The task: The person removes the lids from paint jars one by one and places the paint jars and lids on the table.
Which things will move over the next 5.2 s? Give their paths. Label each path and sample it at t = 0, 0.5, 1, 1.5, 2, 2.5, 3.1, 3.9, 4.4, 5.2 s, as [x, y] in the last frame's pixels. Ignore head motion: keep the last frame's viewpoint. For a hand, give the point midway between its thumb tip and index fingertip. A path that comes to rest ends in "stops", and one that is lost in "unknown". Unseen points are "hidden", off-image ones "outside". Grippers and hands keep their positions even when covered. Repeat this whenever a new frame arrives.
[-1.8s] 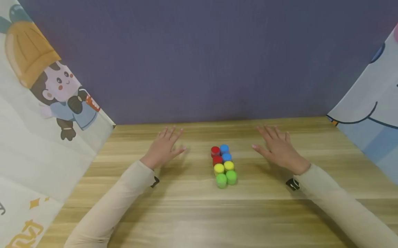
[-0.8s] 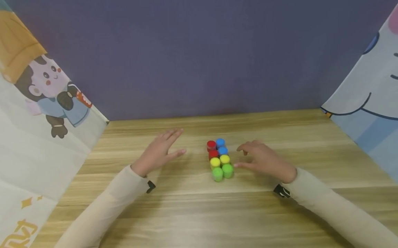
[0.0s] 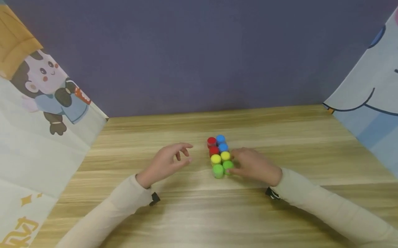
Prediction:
green paint jar: [228, 170] [227, 170] [228, 174] [221, 188] [217, 196] [217, 192] stops
green jar lid: [228, 165] [227, 165] [228, 170] [221, 184] [217, 192] stops
left hand: [194, 155] [202, 171] [211, 182] [215, 190] [218, 199] [220, 196] [222, 194] [223, 196] stops
right hand: [230, 168] [231, 171] [231, 176] [223, 191] [218, 198] [217, 195] [219, 193] [218, 194] [220, 191] [219, 197]

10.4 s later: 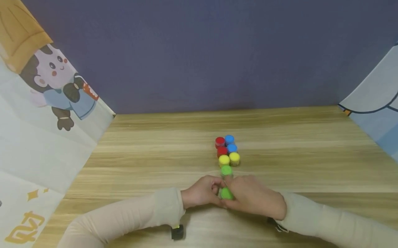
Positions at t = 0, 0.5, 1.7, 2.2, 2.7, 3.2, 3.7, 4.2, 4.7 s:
green paint jar: [225, 195] [226, 199] [224, 196] [224, 195] [225, 196] [225, 197] [223, 195] [217, 186] [210, 175]
green jar lid: [226, 193] [226, 196] [226, 194] [226, 192] [226, 194] [228, 192] [232, 186] [238, 178] [245, 163]
left hand: [231, 202] [229, 203] [231, 201] [230, 203] [230, 203] [230, 203] [228, 201] [221, 193] [215, 179]
right hand: [226, 198] [227, 199] [227, 198] [229, 202] [229, 200] [232, 197] [237, 192] [243, 184] [250, 167]

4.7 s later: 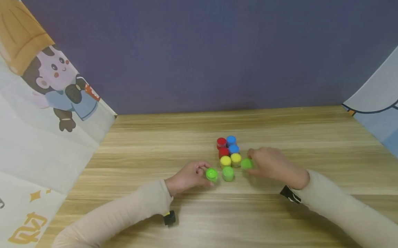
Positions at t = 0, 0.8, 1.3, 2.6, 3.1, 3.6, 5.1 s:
green paint jar: [211, 176] [201, 153] [203, 146] [202, 141] stops
green jar lid: [247, 164] [247, 144] stops
left hand: [216, 180] [206, 157] [207, 149] [205, 144] [204, 144] [204, 144] [199, 150]
right hand: [252, 168] [252, 149] [251, 147] [250, 146] [249, 152] [236, 177] [232, 183]

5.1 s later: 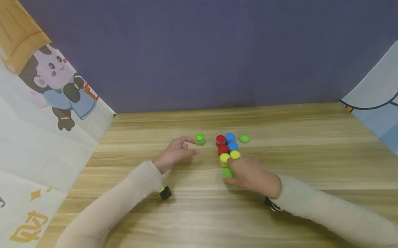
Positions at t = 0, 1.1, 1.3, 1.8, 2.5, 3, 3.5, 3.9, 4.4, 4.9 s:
green paint jar: [228, 176] [229, 194] stops
green jar lid: [228, 173] [229, 191] [229, 190] [230, 190] [228, 191] stops
left hand: [198, 148] [221, 184] [223, 188] [228, 196] [233, 198] [234, 200] stops
right hand: [231, 180] [231, 196] [231, 196] [231, 195] [231, 197] stops

